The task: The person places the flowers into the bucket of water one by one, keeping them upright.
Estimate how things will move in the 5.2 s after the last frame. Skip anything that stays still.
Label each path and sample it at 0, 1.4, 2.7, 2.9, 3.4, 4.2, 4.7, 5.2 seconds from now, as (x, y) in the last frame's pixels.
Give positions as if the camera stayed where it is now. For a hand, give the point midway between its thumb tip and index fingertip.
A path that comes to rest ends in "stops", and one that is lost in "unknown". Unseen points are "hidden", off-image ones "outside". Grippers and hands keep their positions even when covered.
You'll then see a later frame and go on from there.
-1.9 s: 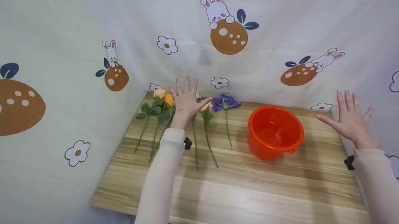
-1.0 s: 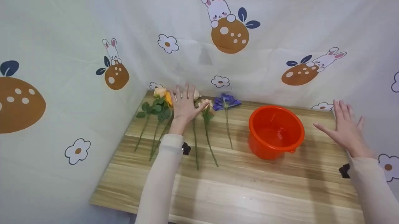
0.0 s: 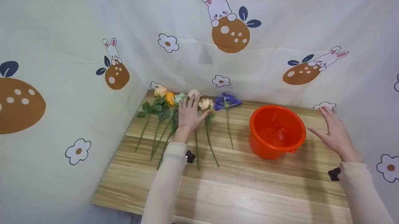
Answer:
left hand: (202, 104) (210, 117) (222, 121) (223, 120) stops
right hand: (312, 119) (299, 129) stops

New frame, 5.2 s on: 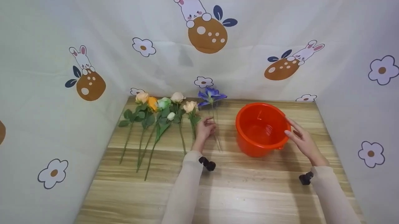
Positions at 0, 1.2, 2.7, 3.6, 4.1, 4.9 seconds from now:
blue iris flower: (213, 110) (217, 84) (250, 77) (269, 85) (276, 94) (274, 102)
left hand: (212, 123) (214, 105) (244, 100) (262, 107) (268, 113) (266, 121)
right hand: (284, 127) (283, 127) (280, 135) (280, 138) stops

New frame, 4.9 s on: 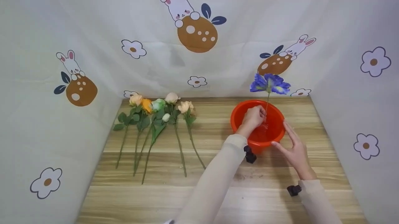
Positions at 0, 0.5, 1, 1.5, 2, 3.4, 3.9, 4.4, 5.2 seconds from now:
blue iris flower: (268, 98) (270, 103) (268, 106) stops
left hand: (261, 118) (262, 124) (264, 119) (261, 115) (259, 109) (201, 112) (188, 122) (186, 128) (187, 132)

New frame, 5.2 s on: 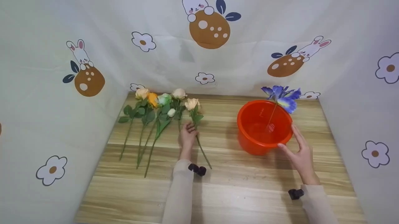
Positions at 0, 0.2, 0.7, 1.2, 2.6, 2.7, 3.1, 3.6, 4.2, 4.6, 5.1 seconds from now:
peach rose: (195, 121) (197, 121) (199, 116) (201, 111) (210, 70) (212, 67) (229, 63) (251, 79) (267, 96) (272, 99) (273, 100)
left hand: (192, 128) (193, 129) (195, 124) (197, 118) (206, 81) (209, 79) (225, 77) (247, 90) (257, 105) (260, 108) (260, 110)

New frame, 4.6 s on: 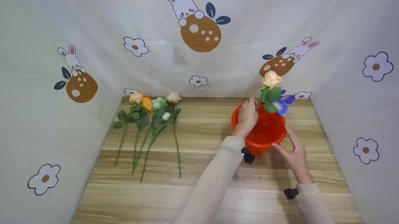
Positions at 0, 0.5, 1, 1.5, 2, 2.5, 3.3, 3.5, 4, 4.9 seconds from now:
left hand: (254, 109) (254, 110) (251, 106) (244, 103) (232, 102) (219, 107) (199, 115) (193, 117) (179, 123) (170, 130)

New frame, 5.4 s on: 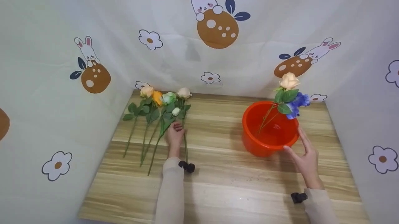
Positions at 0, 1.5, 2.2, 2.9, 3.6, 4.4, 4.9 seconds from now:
cream rose with long stem: (183, 118) (189, 114) (194, 101) (201, 86) (216, 70) (246, 51) (259, 50)
left hand: (181, 128) (183, 124) (189, 117) (198, 106) (212, 91) (241, 77) (255, 78)

